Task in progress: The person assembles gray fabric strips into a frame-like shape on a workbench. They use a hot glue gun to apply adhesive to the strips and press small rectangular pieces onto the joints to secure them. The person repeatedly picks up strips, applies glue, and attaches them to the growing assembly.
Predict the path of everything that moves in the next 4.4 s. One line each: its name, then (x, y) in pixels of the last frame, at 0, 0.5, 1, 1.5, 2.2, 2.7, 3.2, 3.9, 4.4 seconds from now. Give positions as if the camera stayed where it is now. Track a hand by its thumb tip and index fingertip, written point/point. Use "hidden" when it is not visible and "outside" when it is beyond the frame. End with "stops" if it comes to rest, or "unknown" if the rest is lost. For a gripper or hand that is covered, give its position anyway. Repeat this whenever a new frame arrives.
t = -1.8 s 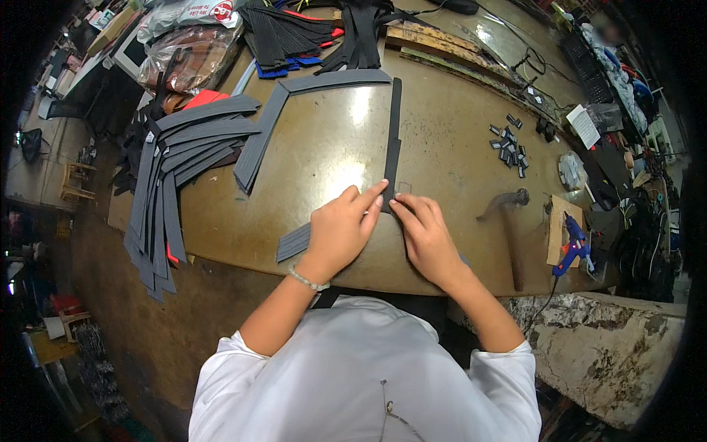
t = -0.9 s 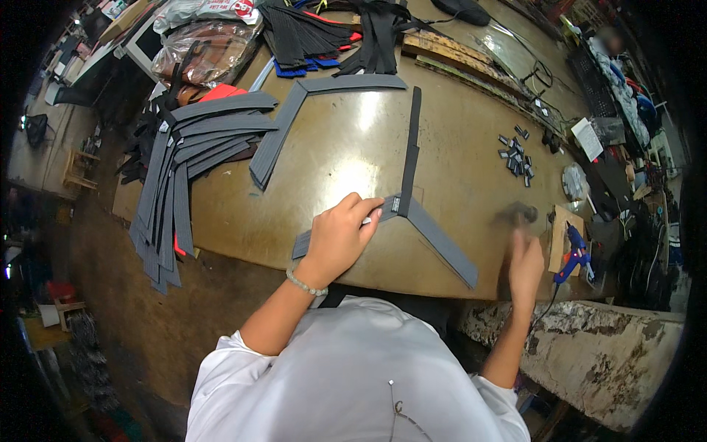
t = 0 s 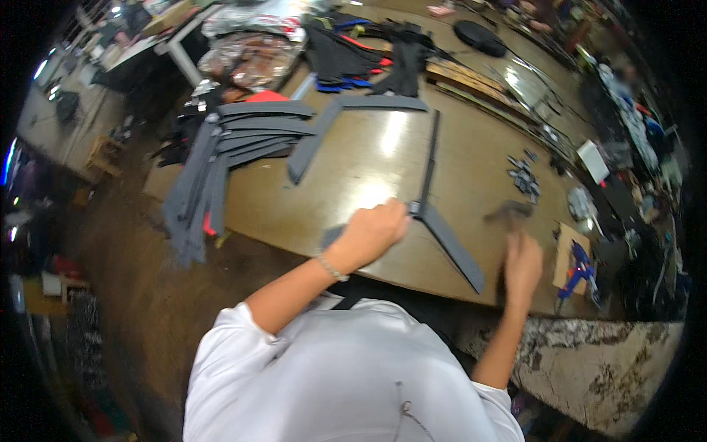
blue hot glue gun: (581, 269) (581, 269) (581, 269) (581, 269) (581, 269) (508, 224) (465, 214) (580, 260) (579, 258)
gray V-shaped strap with black strip: (420, 210) (434, 218) (423, 218) (422, 210) stops
bunch of white printed labels: hidden hidden hidden hidden hidden hidden hidden (355, 222) (372, 230)
left hand: (406, 222)/(394, 217) (419, 230)/(416, 213) (410, 214)/(405, 209) (410, 213)/(412, 205) (411, 215)/(416, 208) (389, 226)/(394, 218) (390, 226)/(395, 219) (343, 180)/(364, 171) (358, 189)/(373, 171)
right hand: (513, 237)/(522, 234) (430, 223)/(439, 230) (435, 189)/(433, 150) (423, 233)/(420, 212) (504, 284)/(513, 273) (500, 233)/(517, 218) (460, 226)/(476, 209) (572, 268)/(573, 292) (377, 241)/(379, 232)

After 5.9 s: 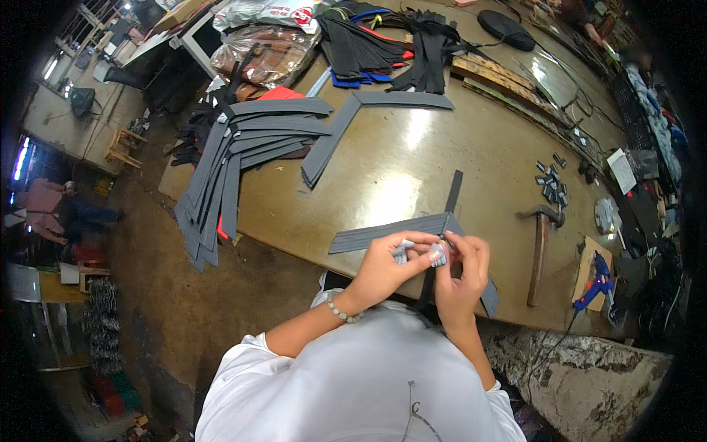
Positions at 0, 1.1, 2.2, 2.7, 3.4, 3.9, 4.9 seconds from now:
claw hammer with wooden handle: (541, 241) (541, 241) (541, 241) (541, 241) (541, 241) (541, 241) (464, 241)
bunch of white printed labels: (404, 252) (386, 256) (419, 214) (415, 239) (421, 222) hidden hidden
white printed label: (439, 254) (440, 257) (455, 225) (453, 225) (461, 228) stops
left hand: (435, 258)/(435, 244) (421, 259)/(419, 256) (442, 217)/(427, 207) (425, 248)/(428, 236) (432, 229)/(426, 222) (441, 234)/(447, 213) (405, 229)/(409, 214)
right hand: (444, 246)/(448, 233) (435, 263)/(432, 258) (446, 228)/(451, 241) (445, 228)/(450, 239) (455, 209)/(452, 196) (484, 189)/(482, 173) (473, 257)/(479, 263)

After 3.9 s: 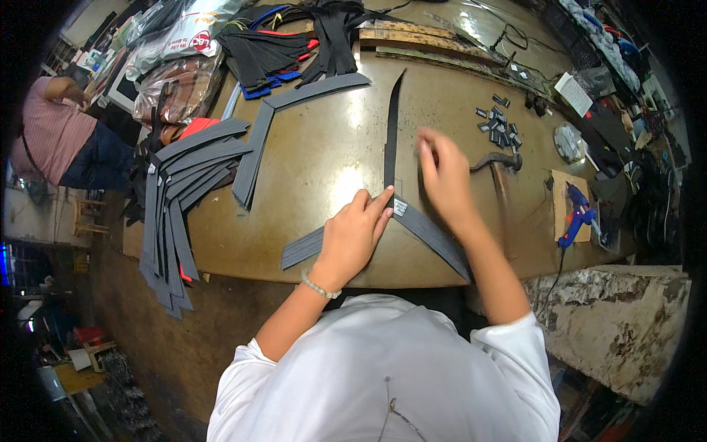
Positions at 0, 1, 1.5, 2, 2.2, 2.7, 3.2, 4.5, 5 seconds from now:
claw hammer with wooden handle: (502, 191) (411, 218) (482, 179) (512, 189) (510, 188) (510, 191) (508, 190) (496, 190) (496, 190)
gray V-shaped strap with black strip: (392, 207) (382, 203) (387, 204) (382, 201) (398, 206) (132, 150) (147, 174) stops
long black webbing strip: hidden hidden hidden hidden hidden hidden hidden (396, 148) (383, 185)
white printed label: (400, 207) (400, 207) (400, 207) (391, 205) (403, 216) (244, 188) (147, 175) hidden hidden
left hand: (390, 214)/(391, 191) (351, 221)/(350, 205) (382, 212)/(369, 199) (360, 214)/(352, 199) (374, 215)/(367, 206) (129, 169)/(126, 170) (307, 71)/(300, 75) (386, 243)/(380, 241) (378, 273)/(379, 260)
right hand: (423, 155)/(415, 139) (428, 229)/(439, 232) (483, 198)/(486, 203) (511, 199)/(522, 203) (510, 197)/(523, 202) (511, 199)/(525, 202) (510, 200)/(524, 204) (403, 168)/(401, 171) (377, 108)/(379, 100)

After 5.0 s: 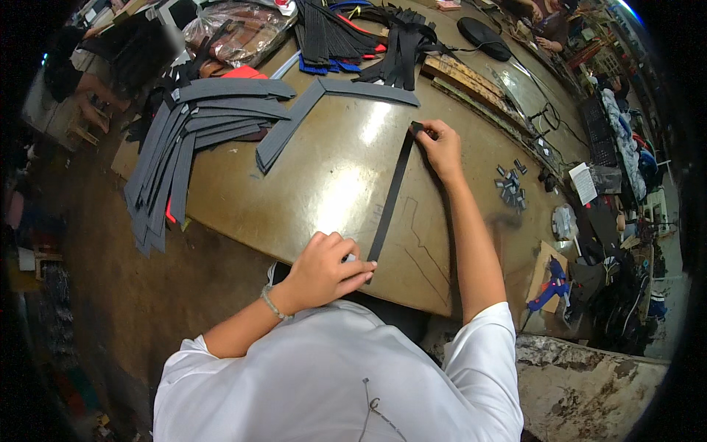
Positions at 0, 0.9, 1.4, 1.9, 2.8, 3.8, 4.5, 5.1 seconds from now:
blue hot glue gun: (553, 284) (564, 256) (440, 228) (483, 213) (559, 278) (559, 278) (542, 228) (442, 205)
bunch of white printed labels: (349, 259) (346, 266) (341, 273) (335, 280) hidden hidden hidden hidden
left hand: (366, 279)/(372, 267) (361, 294)/(370, 274) (360, 295)/(369, 276) (356, 287)/(368, 246) (419, 90)/(422, 29) (373, 208)/(377, 197) stops
right hand: (414, 130)/(417, 124) (547, 257)/(557, 260) (430, 236)/(447, 221) (484, 233)/(492, 216) (548, 168)/(564, 138) (397, 222)/(398, 201) (529, 241)/(543, 236) (432, 218)/(452, 202)

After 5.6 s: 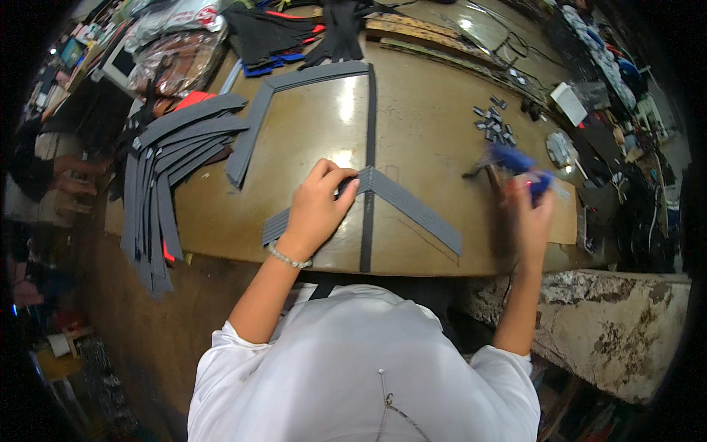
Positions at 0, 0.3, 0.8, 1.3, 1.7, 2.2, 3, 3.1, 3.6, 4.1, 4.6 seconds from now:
claw hammer with wooden handle: (494, 186) (494, 186) (494, 186) (494, 186) (494, 186) (494, 186) (494, 186) (494, 186) (494, 186) (494, 186) (410, 185)
blue hot glue gun: (523, 169) (569, 210) stops
gray V-shaped fabric strap: (369, 179) (369, 181) (373, 180) (374, 182) (377, 193) (376, 190) (374, 194) (374, 194) (376, 196) (380, 193) (374, 191)
bunch of white printed labels: hidden hidden hidden hidden hidden hidden (350, 194) (350, 193) (353, 199) (343, 205) (332, 211)
small black folded tag: hidden hidden hidden hidden (409, 196) (383, 189) (385, 194) stops
left hand: (356, 184)/(352, 176) (354, 183)/(348, 176) (353, 179)/(348, 175) (362, 193)/(359, 186) (362, 216)/(362, 203) (375, 267)/(379, 239) (373, 202)/(364, 186) (374, 202)/(364, 183) (376, 204)/(365, 185) (377, 200)/(374, 176) (343, 200)/(345, 192)
right hand: (518, 190)/(519, 185) (558, 215)/(561, 234) (479, 114)/(479, 110) (474, 124)/(474, 121) (413, 202)/(419, 187) (385, 197)/(388, 186) (384, 198)/(386, 178) (382, 188)/(383, 163) (380, 165)/(378, 159) (500, 183)/(518, 177) (419, 215)/(421, 212)

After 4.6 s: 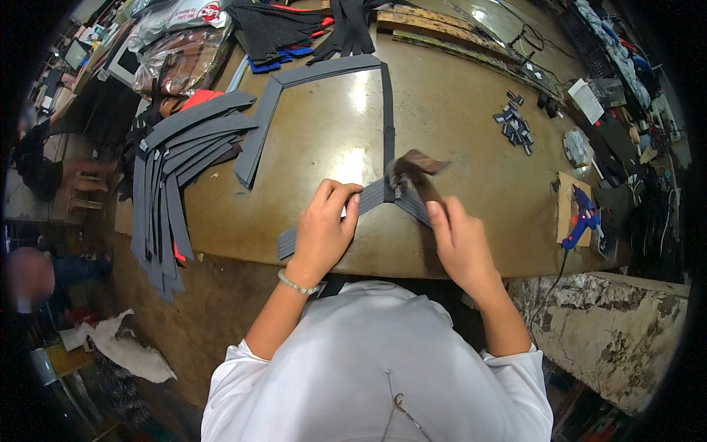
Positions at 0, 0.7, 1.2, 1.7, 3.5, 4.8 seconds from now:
claw hammer with wooden handle: (424, 188) (515, 175) stops
blue hot glue gun: (584, 217) (584, 217) (584, 217) (584, 217) (456, 183) (590, 235)
gray V-shaped fabric strap: (388, 190) (406, 167) (401, 199) (392, 192) (403, 194) (405, 195)
long black webbing strip: (389, 152) (408, 123) (410, 156) (391, 192) (405, 165) (405, 165)
bunch of white printed labels: (345, 211) (352, 212) hidden hidden hidden (353, 223)
small black folded tag: (398, 192) (404, 158) hidden hidden hidden hidden
left hand: (355, 199)/(357, 191) (378, 196)/(374, 193) (386, 193)/(381, 182) (382, 191)/(378, 180) (380, 213)/(387, 200) (324, 165)/(344, 161)
right hand: (433, 217)/(436, 213) (482, 174)/(489, 164) (399, 199)/(400, 198) (400, 189)/(391, 160) (449, 195)/(468, 174) (365, 240)/(362, 228)

